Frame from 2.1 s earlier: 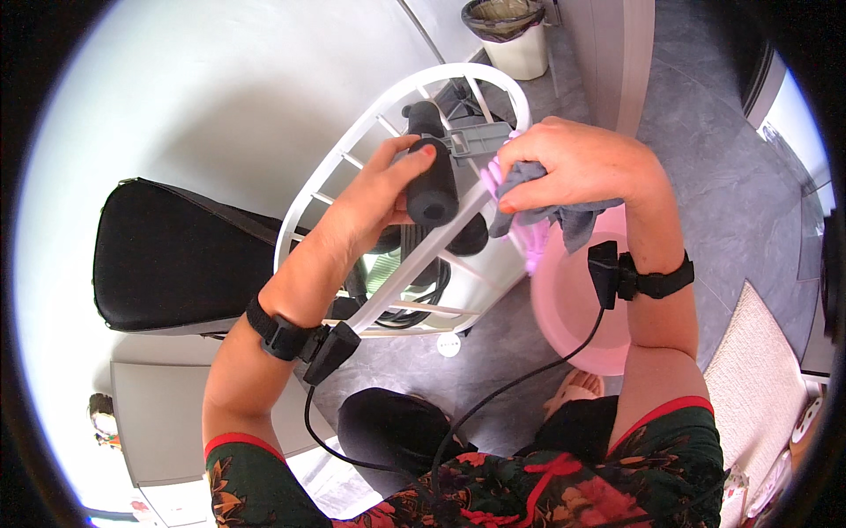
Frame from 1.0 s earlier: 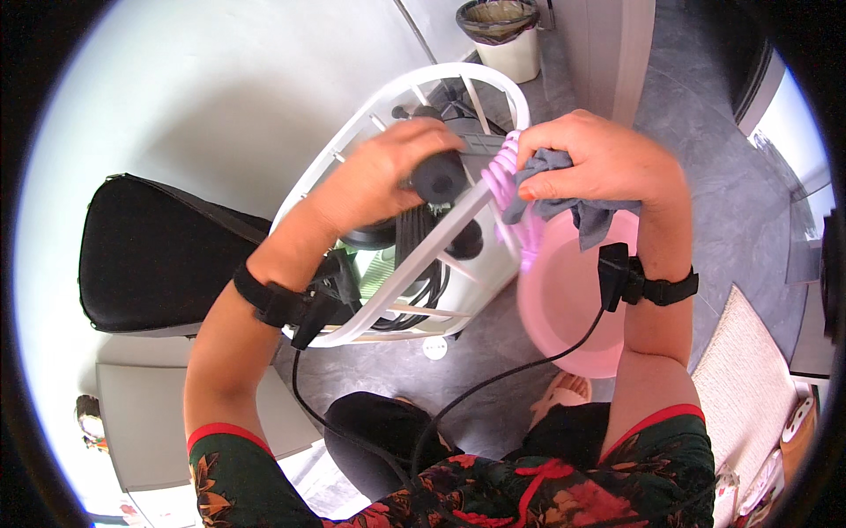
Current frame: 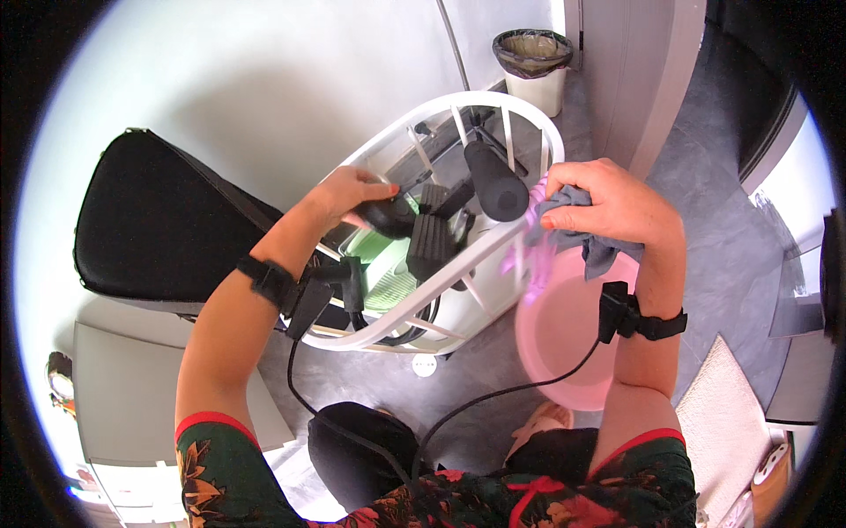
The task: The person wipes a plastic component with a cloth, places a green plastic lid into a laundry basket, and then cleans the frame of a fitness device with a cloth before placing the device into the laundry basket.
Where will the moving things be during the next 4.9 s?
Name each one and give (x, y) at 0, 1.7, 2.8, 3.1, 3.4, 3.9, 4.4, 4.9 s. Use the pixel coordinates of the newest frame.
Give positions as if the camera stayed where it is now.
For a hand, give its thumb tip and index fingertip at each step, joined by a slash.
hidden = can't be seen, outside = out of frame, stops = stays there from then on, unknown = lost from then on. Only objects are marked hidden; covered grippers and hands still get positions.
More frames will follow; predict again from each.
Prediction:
black fitness device with foam handles: (431, 235) (454, 228) (472, 219) (476, 224) (482, 231) (474, 226) (476, 231) (482, 226)
gray cloth: (582, 231) (596, 187) (590, 184) (592, 187) (589, 186) (592, 184) (601, 183) (591, 180)
left hand: (397, 193)/(390, 193) (436, 176)/(434, 166) (457, 170)/(449, 158) (458, 168)/(450, 175) (464, 178)/(451, 180) (442, 177)/(431, 174) (457, 191)/(432, 180) (466, 201)/(436, 192)
right hand: (547, 222)/(558, 205) (576, 156)/(581, 154) (575, 153)/(581, 153) (578, 154)/(583, 153) (576, 150)/(579, 149) (579, 147)/(583, 151) (585, 148)/(588, 149) (571, 153)/(571, 149)

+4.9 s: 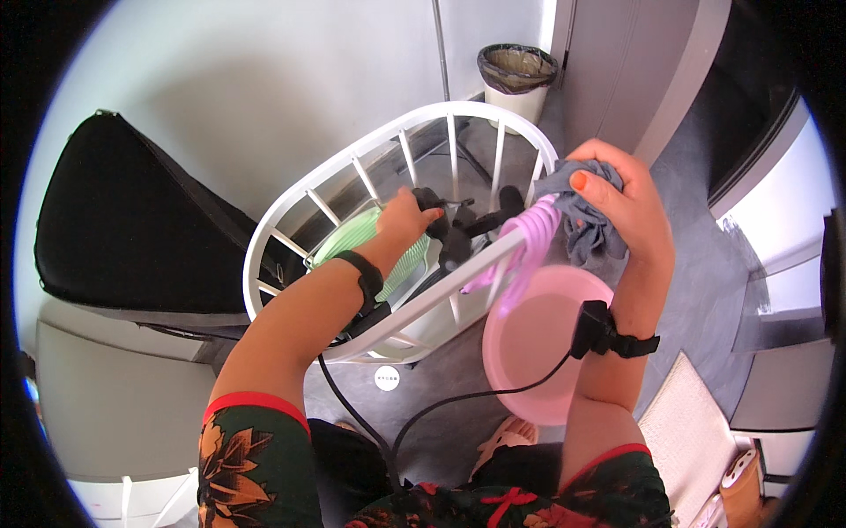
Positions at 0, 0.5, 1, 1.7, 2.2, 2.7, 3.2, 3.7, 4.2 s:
black fitness device with foam handles: (455, 240) (461, 247) (458, 255) (459, 250) (441, 251) (441, 251) (374, 288) (431, 274) (421, 276)
gray cloth: (587, 209) (589, 208) (591, 205) (610, 200) (596, 222) (537, 224) (442, 196) (364, 193) (355, 194)
left hand: (440, 213)/(409, 202) (435, 227)/(420, 208) (432, 240)/(435, 236) (442, 230)/(442, 214) (326, 231)/(315, 239) (252, 288)/(249, 281) (296, 325)/(287, 308) (355, 291)/(361, 263) (339, 299)/(361, 303)
right hand: (571, 180)/(569, 175) (586, 177)/(585, 176) (590, 172)/(589, 173) (613, 163)/(605, 161) (629, 167)/(591, 152) (558, 219)/(571, 126) (448, 88)/(429, 116) (347, 102)/(342, 126) (330, 95)/(330, 117)

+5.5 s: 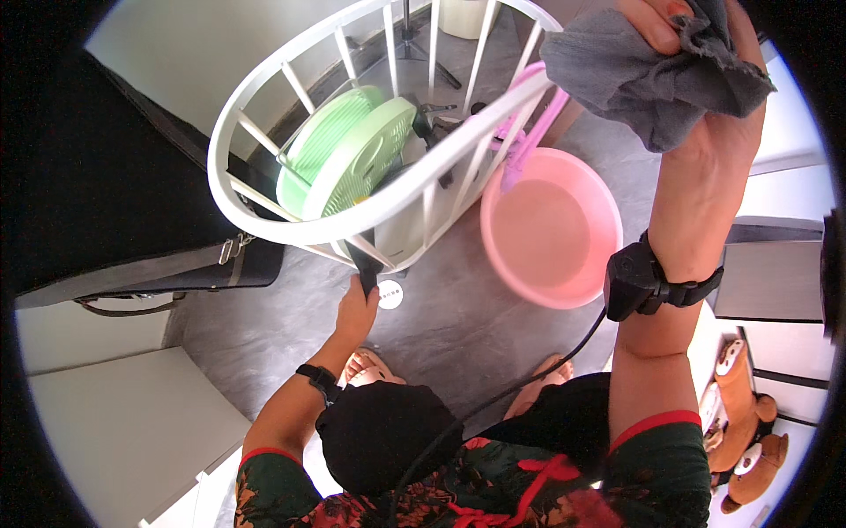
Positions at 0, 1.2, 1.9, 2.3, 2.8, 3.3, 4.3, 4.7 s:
black fitness device with foam handles: (416, 152) (411, 157) (426, 167) stops
gray cloth: (654, 73) (701, 160) hidden hidden (708, 123) (719, 143) (661, 145) (677, 180)
white laundry basket: (383, 143) (383, 143) (383, 143) (383, 143) (383, 143) (386, 123) (398, 124) (388, 135)
left hand: (376, 288)/(366, 283) (373, 216)/(367, 208) (359, 238)/(362, 239) (347, 281)/(348, 273) (384, 201)/(369, 145) (366, 153)/(329, 165) (360, 185)/(318, 200) (325, 200)/(281, 208)

